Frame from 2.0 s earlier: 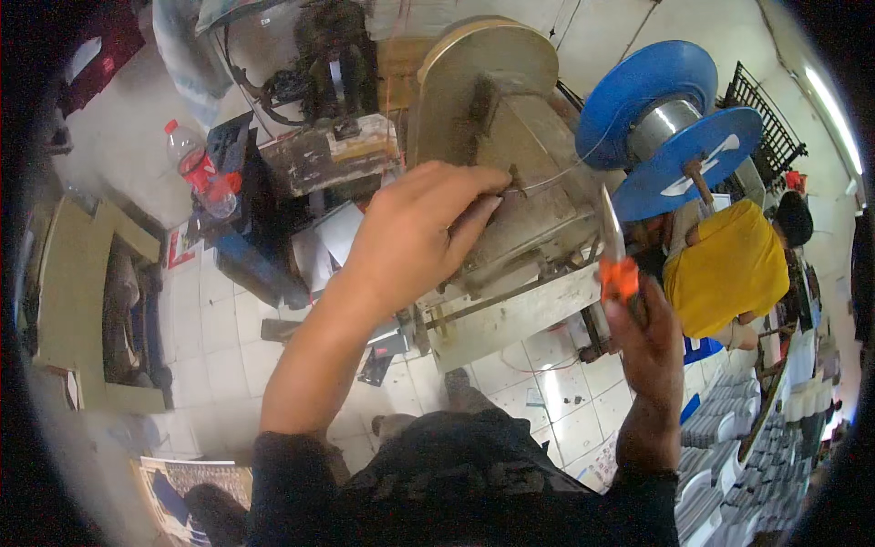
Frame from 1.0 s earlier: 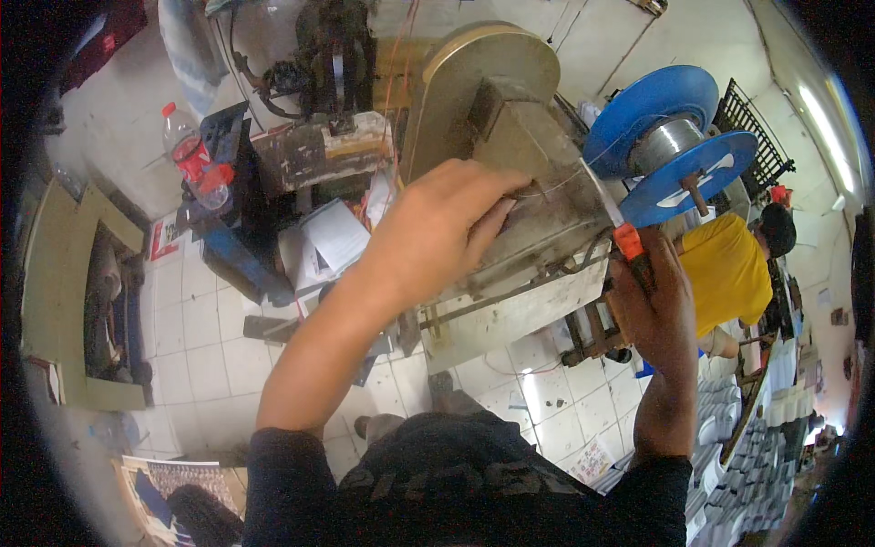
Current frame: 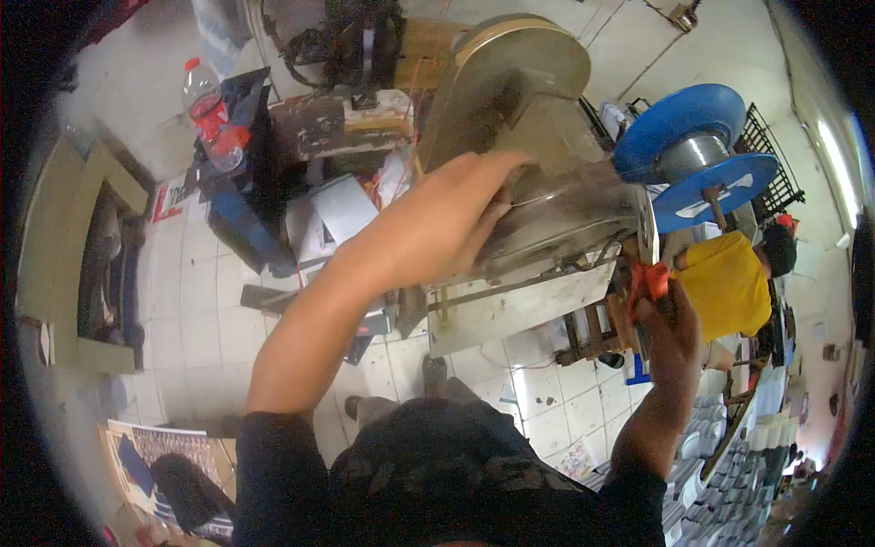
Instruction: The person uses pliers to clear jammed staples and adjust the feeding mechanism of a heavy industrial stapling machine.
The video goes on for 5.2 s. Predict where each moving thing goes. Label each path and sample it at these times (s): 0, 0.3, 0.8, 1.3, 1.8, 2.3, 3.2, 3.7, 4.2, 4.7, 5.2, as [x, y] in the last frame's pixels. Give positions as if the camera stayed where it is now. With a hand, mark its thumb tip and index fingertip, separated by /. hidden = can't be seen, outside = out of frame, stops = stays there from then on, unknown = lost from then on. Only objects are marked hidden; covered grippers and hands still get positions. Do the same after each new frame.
orange-handled needle-nose pliers: [649, 275] [563, 295] [555, 285] [547, 297] [530, 301] [528, 299] [547, 297] [560, 303] [541, 314] [551, 302] [541, 310]
thin silver stitching wire: [536, 200] [521, 212] [510, 223] [464, 232] [473, 253] [497, 240] [480, 240] [488, 242] [479, 234] [486, 237] [492, 241]
left hand: [493, 207]/[522, 153] [491, 226]/[505, 165] [489, 232]/[497, 182] [445, 244]/[446, 223] [458, 262]/[460, 258] [489, 259]/[488, 244] [465, 251]/[467, 236] [478, 257]/[480, 242] [465, 245]/[472, 225] [473, 257]/[475, 237] [477, 262]/[486, 247]
right hand: [636, 304]/[642, 272] [557, 326]/[558, 300] [542, 316]/[554, 296] [537, 321]/[555, 297] [522, 321]/[539, 298] [519, 322]/[537, 305] [536, 320]/[556, 301] [544, 326]/[571, 309] [533, 340]/[552, 321] [536, 325]/[559, 307] [529, 332]/[553, 311]

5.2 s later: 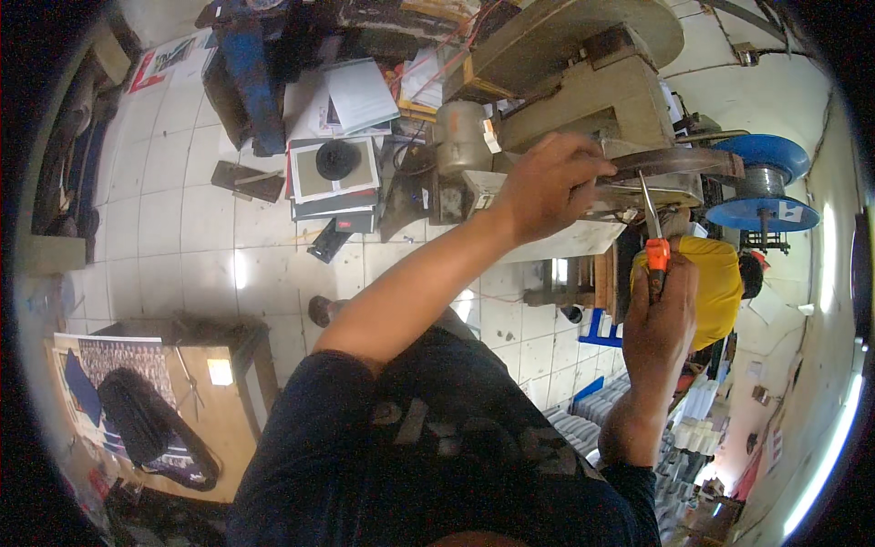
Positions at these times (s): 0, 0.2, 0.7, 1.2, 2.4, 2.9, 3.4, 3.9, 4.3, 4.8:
orange-handled needle-nose pliers: [658, 250] [661, 247] [664, 236] [661, 235] [655, 234] [656, 231] [657, 230] [660, 230] [651, 255] [633, 270]
thin silver stitching wire: [615, 168] [616, 170] [625, 166] [624, 145] [603, 145] [615, 149] [621, 152] [622, 149] [606, 164] [586, 183]
left hand: [591, 181]/[607, 171] [592, 183]/[607, 174] [611, 181]/[611, 167] [612, 180]/[600, 163] [583, 169]/[592, 150] [589, 169]/[598, 156] [596, 172]/[608, 160] [591, 173]/[593, 164] [577, 187]/[579, 173] [573, 192]/[570, 188]
right hand: [644, 268]/[665, 255] [651, 267]/[664, 251] [652, 255]/[668, 243] [650, 254]/[666, 244] [639, 256]/[661, 242] [641, 255]/[662, 242] [641, 250]/[662, 238] [648, 250]/[667, 239] [641, 274]/[647, 268] [625, 292]/[629, 283]

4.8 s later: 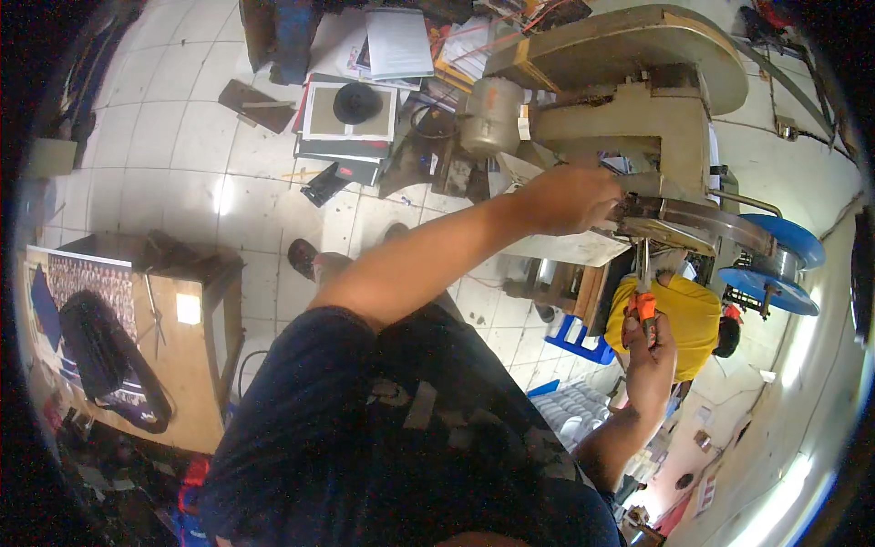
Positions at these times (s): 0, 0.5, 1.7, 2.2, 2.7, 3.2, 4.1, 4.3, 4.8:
orange-handled needle-nose pliers: [645, 302] [639, 286] [636, 269] [634, 282] [632, 294] [591, 319] [538, 242] [543, 232] [537, 234]
thin silver stitching wire: [625, 205] [618, 205] [579, 203] [529, 213] [633, 216] [618, 219] [630, 185] [644, 186] [654, 179]
left hand: [610, 210]/[607, 204] [602, 211]/[603, 203] [559, 208]/[564, 196] [509, 223]/[514, 214] [610, 238]/[625, 212] [601, 219]/[609, 208] [618, 187]/[627, 172] [632, 186]/[643, 171] [640, 180]/[650, 164]
right hand: [633, 322]/[636, 313] [625, 306]/[631, 295] [617, 281]/[640, 274] [612, 286]/[630, 282] [611, 300]/[632, 291] [572, 323]/[597, 312] [521, 247]/[534, 234] [528, 234]/[542, 224] [517, 233]/[531, 232]

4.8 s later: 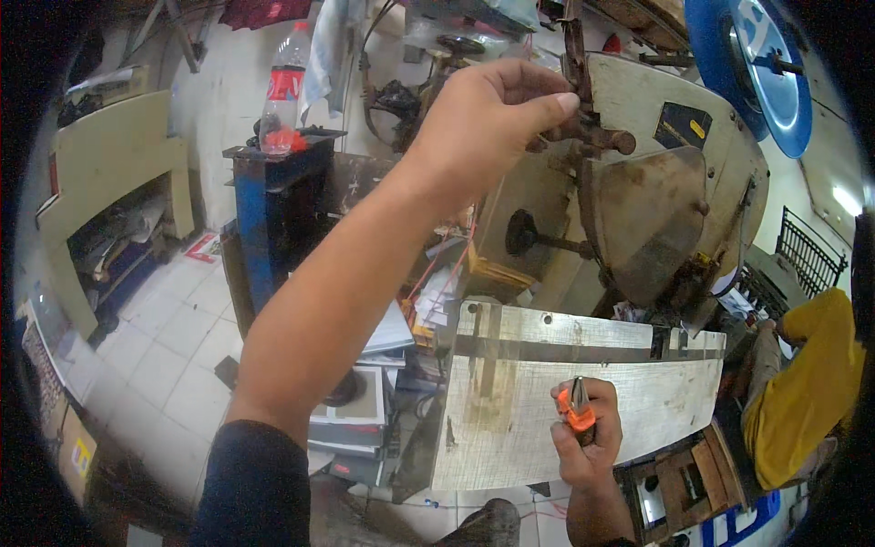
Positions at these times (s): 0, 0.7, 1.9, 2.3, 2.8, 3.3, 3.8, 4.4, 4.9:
orange-handled needle-nose pliers: [578, 409] [577, 410] [562, 412] [565, 410] [572, 412] [586, 420] [575, 422] [570, 424] [564, 424]
thin silver stitching wire: [578, 93] [574, 99] [552, 75] [554, 75] [566, 79] [571, 77] [590, 88] stops
left hand: [567, 105]/[562, 95] [573, 108]/[562, 98] [564, 107]/[548, 107] [556, 94]/[555, 109] [564, 90]/[554, 99] [562, 91]/[558, 86] [579, 104]/[579, 87] stops

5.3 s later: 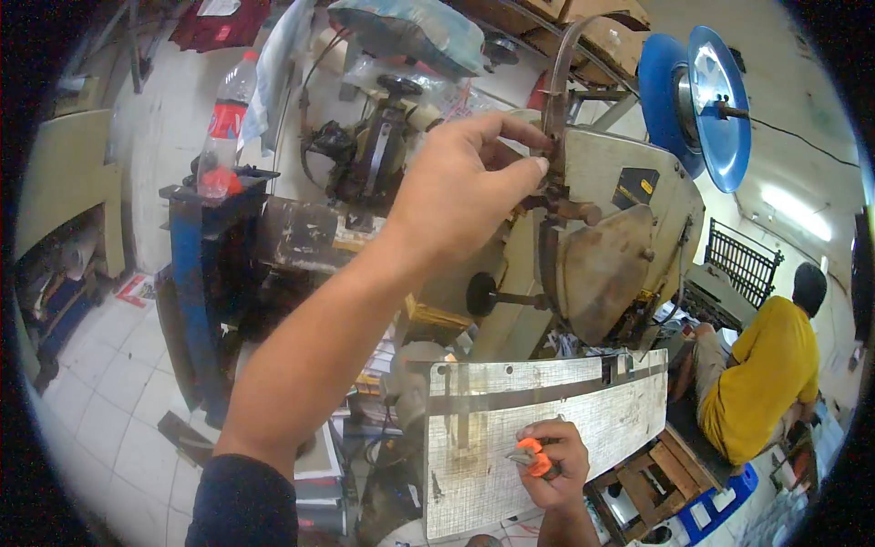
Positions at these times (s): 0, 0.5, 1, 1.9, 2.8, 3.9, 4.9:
orange-handled needle-nose pliers: [532, 458] [526, 459] [526, 459] [522, 457] [512, 463] [557, 462] [571, 443]
thin silver stitching wire: [550, 155] [544, 156] [547, 157] [541, 157] [546, 137] [555, 161] [541, 190]
left hand: [545, 172]/[539, 151] [539, 171]/[530, 149] [541, 171]/[530, 149] [529, 177]/[517, 172] [537, 147]/[508, 150] [537, 171]/[545, 157] [517, 194]/[519, 181]
right hand: [513, 466]/[533, 455] [513, 462]/[532, 456] [511, 467]/[530, 455] [512, 460]/[531, 460] [506, 469]/[526, 462] [543, 475]/[553, 461] [558, 449]/[557, 443]

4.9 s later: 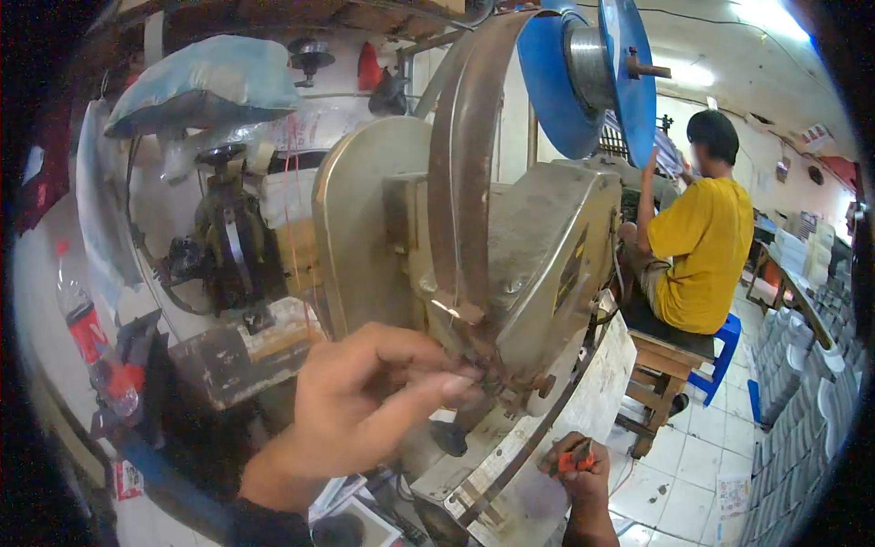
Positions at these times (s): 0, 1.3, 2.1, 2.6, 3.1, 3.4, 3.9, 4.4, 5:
thin silver stitching wire: [472, 360] [474, 366] [468, 369] [434, 357] [451, 359] [461, 368] [448, 354] [456, 359] [459, 352]
left hand: [447, 382]/[440, 358] [473, 389]/[462, 367] [463, 387]/[449, 366] [413, 363]/[416, 354] [443, 396]/[436, 362] [451, 418]/[461, 380] [446, 400]/[429, 353] [451, 387]/[405, 314] [473, 385]/[320, 207]

